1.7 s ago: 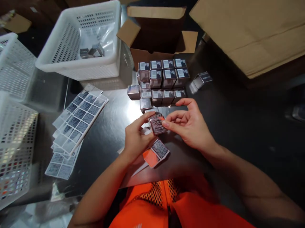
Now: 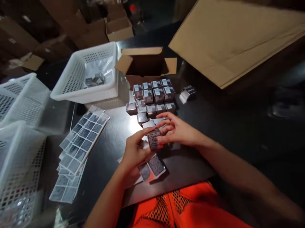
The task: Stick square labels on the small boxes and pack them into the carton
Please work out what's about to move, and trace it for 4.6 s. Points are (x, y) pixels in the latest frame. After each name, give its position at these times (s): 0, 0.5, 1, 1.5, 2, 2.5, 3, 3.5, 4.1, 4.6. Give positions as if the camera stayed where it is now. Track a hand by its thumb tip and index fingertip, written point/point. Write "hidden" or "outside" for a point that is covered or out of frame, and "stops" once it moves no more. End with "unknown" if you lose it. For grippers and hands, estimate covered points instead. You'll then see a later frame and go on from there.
small dark box: (154, 139) (149, 135) (137, 129) (134, 128) (134, 129) (134, 130) (134, 127) (153, 136) stops
square printed label: (156, 165) hidden hidden hidden hidden hidden (149, 155) (155, 137) stops
glossy label backing strip: (151, 170) (151, 170) (151, 170) (142, 162) (143, 157) (143, 157) (150, 162) stops
left hand: (158, 145)/(153, 130) (147, 143)/(148, 124) (142, 131)/(132, 122) (142, 130)/(128, 122) (143, 130)/(127, 123) (144, 131)/(127, 124) (141, 130)/(126, 120) (155, 142)/(148, 128) stops
right hand: (156, 142)/(157, 119) (144, 140)/(148, 123) (147, 149)/(142, 130) (149, 144)/(146, 145) (150, 144)/(145, 141) (150, 143)/(147, 142) (156, 155)/(155, 158) (156, 133)/(161, 115) (154, 133)/(163, 116) (153, 133)/(163, 117)

